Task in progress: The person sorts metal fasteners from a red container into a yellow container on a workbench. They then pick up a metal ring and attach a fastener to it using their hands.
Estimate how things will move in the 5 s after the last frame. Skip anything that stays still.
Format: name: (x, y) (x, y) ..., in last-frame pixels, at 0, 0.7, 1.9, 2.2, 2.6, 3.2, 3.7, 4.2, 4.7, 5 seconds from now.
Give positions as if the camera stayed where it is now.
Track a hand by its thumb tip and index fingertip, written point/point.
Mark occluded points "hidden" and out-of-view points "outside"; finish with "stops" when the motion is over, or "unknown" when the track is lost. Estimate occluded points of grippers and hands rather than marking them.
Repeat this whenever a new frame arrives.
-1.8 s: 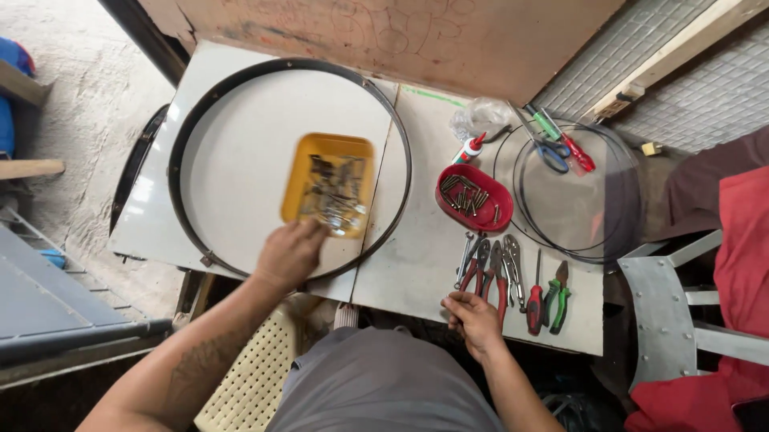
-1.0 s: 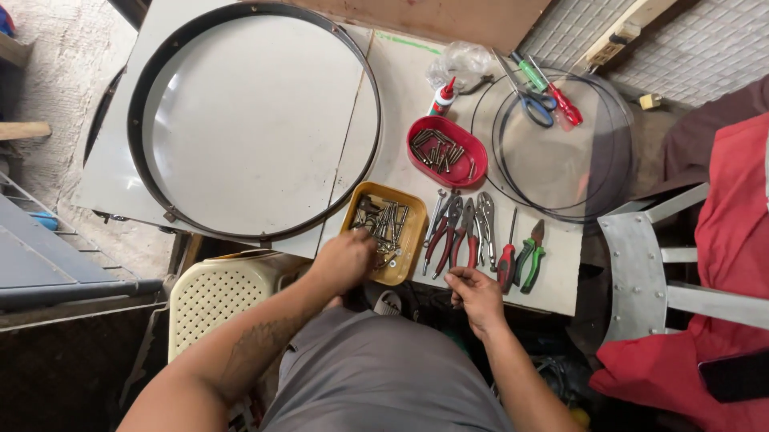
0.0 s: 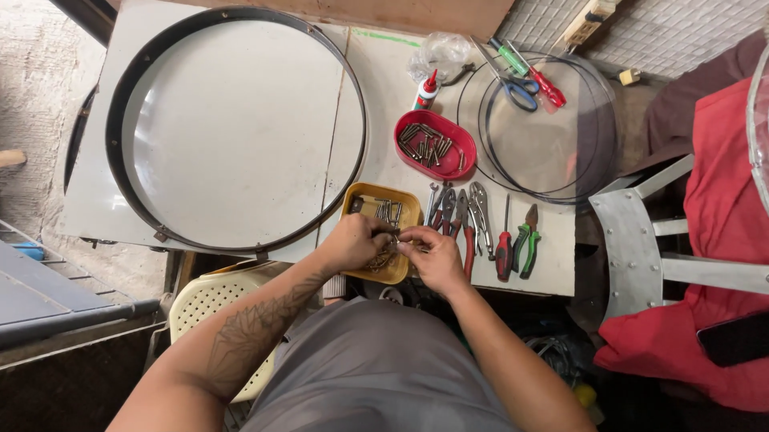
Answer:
large black metal ring: (236, 130) (236, 130) (215, 133) (216, 131) (212, 121) stops
small rusty metal bracket: (408, 245) (406, 243) (406, 259) (403, 246) (411, 240) (406, 245) (401, 248) (401, 250) (409, 245) (435, 253)
left hand: (388, 236)/(392, 231) (391, 247)/(392, 242) (231, 240)/(227, 252) (199, 239)/(191, 250) (191, 220)/(161, 220) (402, 232)/(399, 229) (411, 237)/(397, 232) (402, 228)/(398, 223) (390, 216)/(383, 215) (366, 223)/(365, 221)
right hand: (399, 245)/(401, 237) (400, 244)/(405, 229) (410, 257)/(413, 247) (388, 249)/(393, 238) (402, 242)/(405, 230) (404, 221)/(395, 215) (406, 237)/(398, 231) (406, 233)/(398, 232) (411, 235)/(408, 225) (439, 243)/(432, 234)

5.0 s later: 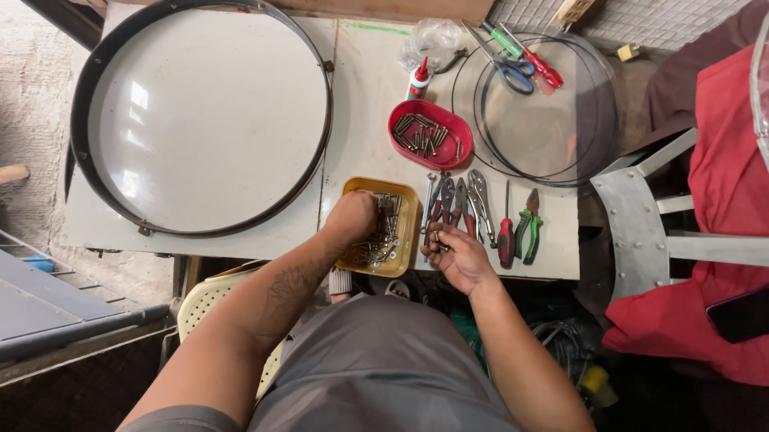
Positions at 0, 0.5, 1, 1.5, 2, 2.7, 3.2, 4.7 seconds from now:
small rusty metal bracket: (435, 244) (431, 238) (410, 216) hidden hidden hidden hidden hidden
left hand: (365, 217)/(365, 216) (373, 219)/(374, 217) (401, 218)/(402, 207) (396, 201)/(396, 190) (395, 196)/(394, 187) (389, 205)/(397, 197) (388, 211)/(392, 197) (388, 213)/(388, 204)
right hand: (439, 234)/(432, 225) (436, 226)/(431, 220) (420, 206)/(414, 196) (409, 202)/(412, 187) (405, 201)/(409, 190) (408, 192)/(398, 206) (410, 188)/(398, 221) (392, 209)/(393, 203)

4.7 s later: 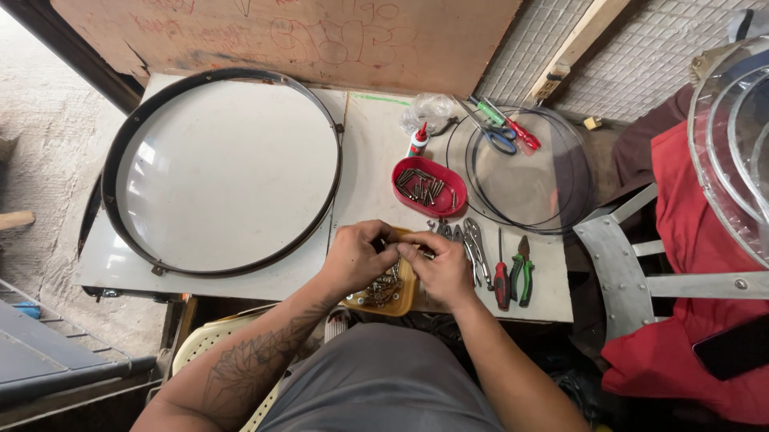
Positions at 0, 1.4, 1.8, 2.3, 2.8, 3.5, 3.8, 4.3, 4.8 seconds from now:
steel bolt: (411, 248) (420, 248) (431, 242) (435, 260) (405, 255) (382, 254) (388, 254) (395, 255) (401, 256)
left hand: (397, 247)/(397, 239) (424, 250)/(418, 243) (428, 242)/(421, 242) (426, 258)/(421, 259) (391, 253)/(388, 253) (374, 256)/(376, 247) (385, 258)/(384, 250) (398, 240)/(390, 254) (397, 239)/(397, 264)
right hand: (401, 243)/(402, 238) (428, 243)/(418, 258) (434, 243)/(430, 235) (427, 264)/(427, 251) (396, 260)/(399, 247) (397, 246)/(385, 255) (399, 244)/(391, 262) (406, 241)/(396, 263) (404, 255)/(399, 252)

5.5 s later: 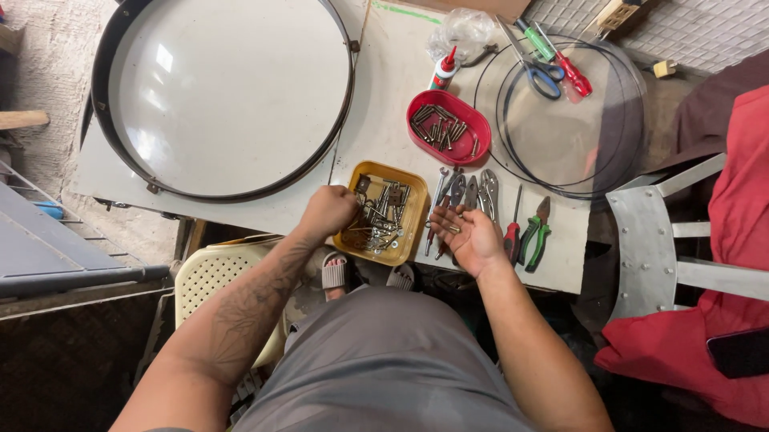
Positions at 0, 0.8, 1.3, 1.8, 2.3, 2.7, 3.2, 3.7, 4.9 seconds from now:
steel bolt: (449, 226) (436, 239) (391, 222) hidden hidden hidden hidden hidden hidden
left hand: (356, 205)/(358, 210) (377, 207)/(375, 212) (375, 209)/(369, 214) (365, 209)/(359, 214) (309, 208)/(307, 210) (380, 202)/(381, 193) (370, 216)/(371, 206) (302, 220)/(299, 216) (319, 218)/(312, 204)
right hand: (464, 212)/(460, 211) (438, 230)/(433, 219) (387, 227)/(385, 218) (378, 225)/(383, 223) (397, 214)/(389, 204) (388, 196)/(385, 174) (378, 214)/(360, 187) (443, 222)/(439, 191) (395, 210)/(387, 214)

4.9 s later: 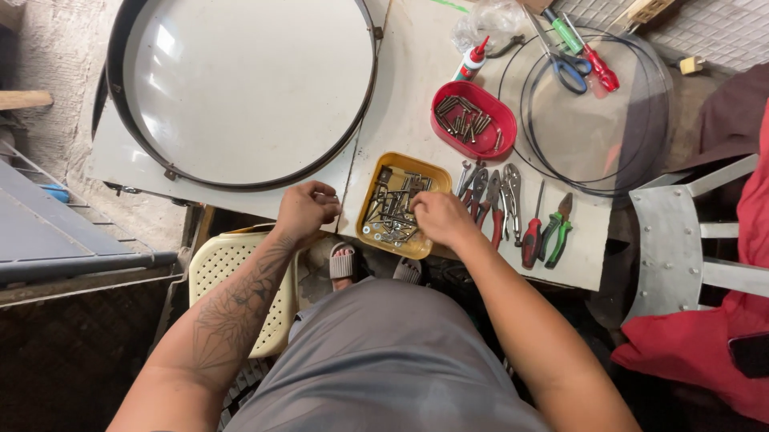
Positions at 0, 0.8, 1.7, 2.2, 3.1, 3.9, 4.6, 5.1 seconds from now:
steel bolt: hidden hidden (431, 188) (445, 182) (441, 184) (439, 187) (438, 189) (456, 192)
left hand: (342, 211)/(335, 196) (314, 216)/(307, 206) (424, 194)/(428, 181) (442, 183)/(444, 173) (440, 183)/(436, 178) (439, 193)/(442, 184) (431, 194)/(432, 184) (389, 180)/(384, 172)
right hand: (419, 204)/(409, 208) (410, 216)/(414, 221) (441, 192)/(438, 179) (450, 185)/(450, 173) (443, 185)/(444, 172) (447, 180)/(439, 189) (462, 173)/(441, 195) (450, 201)/(455, 180)

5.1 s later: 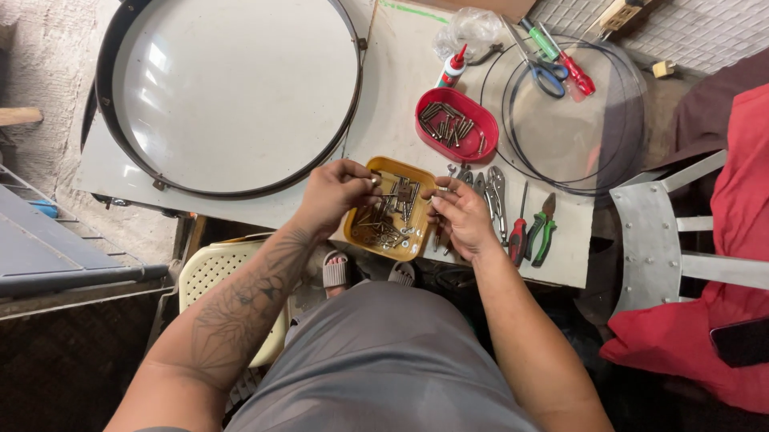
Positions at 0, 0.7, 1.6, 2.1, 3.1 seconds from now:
steel bolt: (440, 193) (458, 243) (453, 251) (445, 247) (424, 221)
left hand: (373, 182)/(369, 175) (291, 190)/(289, 190) (322, 205)/(319, 202) (318, 202)/(320, 203) (313, 258)/(307, 256)
right hand: (435, 202)/(439, 181) (457, 237)/(456, 226) (454, 249)/(451, 236) (448, 249)/(446, 234) (425, 228)/(416, 213)

